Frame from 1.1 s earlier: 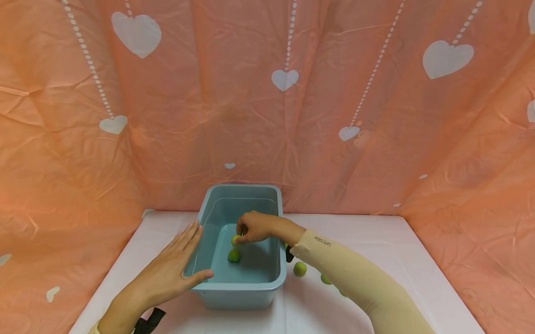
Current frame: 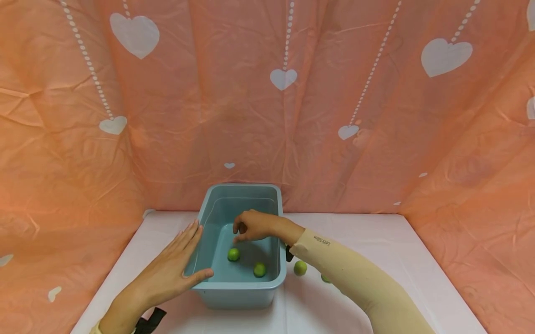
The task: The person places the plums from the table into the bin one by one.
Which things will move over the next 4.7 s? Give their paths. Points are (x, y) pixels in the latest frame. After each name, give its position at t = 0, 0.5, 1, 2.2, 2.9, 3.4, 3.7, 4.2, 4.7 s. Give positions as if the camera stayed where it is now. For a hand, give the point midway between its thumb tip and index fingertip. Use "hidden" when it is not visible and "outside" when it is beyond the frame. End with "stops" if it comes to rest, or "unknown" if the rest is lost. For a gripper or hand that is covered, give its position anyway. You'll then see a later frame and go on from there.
right hand: (231, 238) (231, 228) (250, 214) (284, 215) (288, 233) (288, 240) stops

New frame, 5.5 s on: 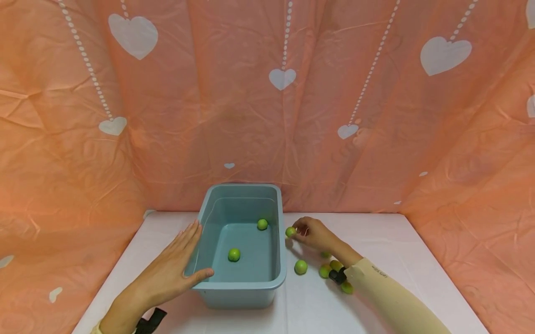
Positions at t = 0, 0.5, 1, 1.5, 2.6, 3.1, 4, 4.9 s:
green plum: (291, 232) (291, 227) (292, 220) (292, 215) (279, 209) (269, 212) (244, 223) (236, 234)
right hand: (289, 234) (289, 230) (289, 224) (289, 218) (277, 211) (267, 214) (242, 226) (235, 235)

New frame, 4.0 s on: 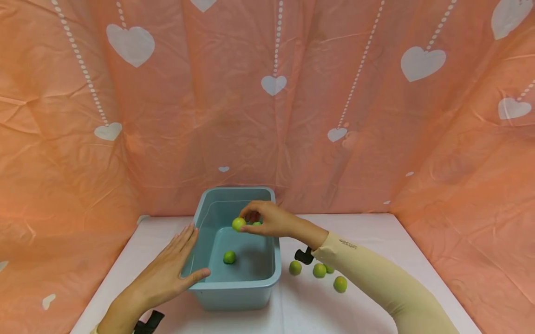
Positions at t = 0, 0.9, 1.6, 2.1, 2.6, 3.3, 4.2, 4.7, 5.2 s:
green plum: (239, 224) (232, 235) (231, 238) (260, 257) stops
right hand: (237, 227) (230, 236) (229, 239) (228, 239) (226, 234) (242, 218) (277, 217) (293, 227) (306, 238)

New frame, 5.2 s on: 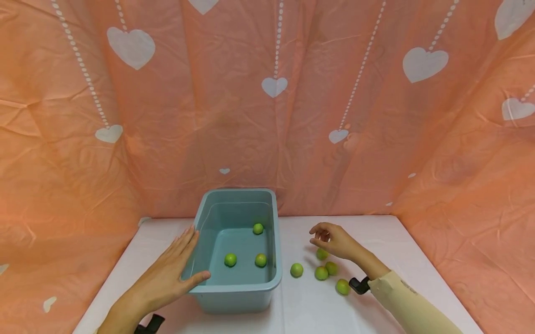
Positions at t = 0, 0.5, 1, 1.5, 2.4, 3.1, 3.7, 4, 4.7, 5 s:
green plum: (322, 253) (322, 253) (321, 253) (321, 252) (312, 242) (302, 233) (292, 227) (286, 224) (268, 220) (261, 219)
right hand: (308, 240) (317, 248) (320, 255) (319, 255) (310, 244) (300, 236) (291, 230) (285, 227) (267, 221) (260, 222)

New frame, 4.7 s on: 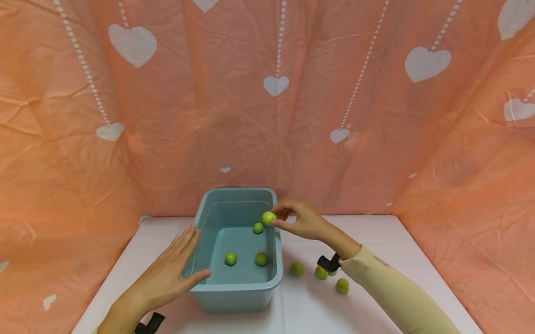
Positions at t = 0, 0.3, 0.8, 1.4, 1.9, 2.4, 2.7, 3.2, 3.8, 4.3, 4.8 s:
green plum: (269, 219) (261, 218) (246, 223) (236, 226) (232, 230) (232, 236) (233, 240) (235, 241) (252, 263) stops
right hand: (267, 221) (260, 221) (244, 226) (234, 228) (230, 232) (230, 237) (231, 241) (232, 243) (230, 240) (231, 229) (252, 219)

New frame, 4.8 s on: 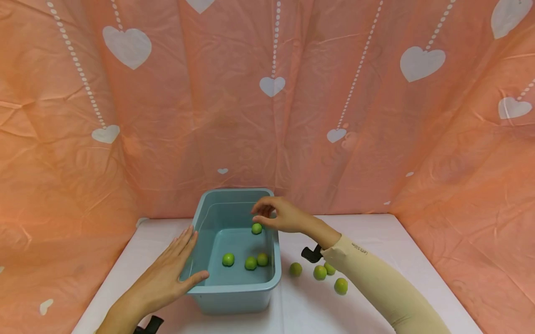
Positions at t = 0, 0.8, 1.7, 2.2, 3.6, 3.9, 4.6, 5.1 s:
green plum: (295, 269) (295, 269) (295, 269) (295, 269) (295, 269) (295, 264) (295, 247) (295, 238)
right hand: (249, 219) (282, 224) (293, 255) (292, 267) (293, 270) (292, 266) (293, 250) (292, 242)

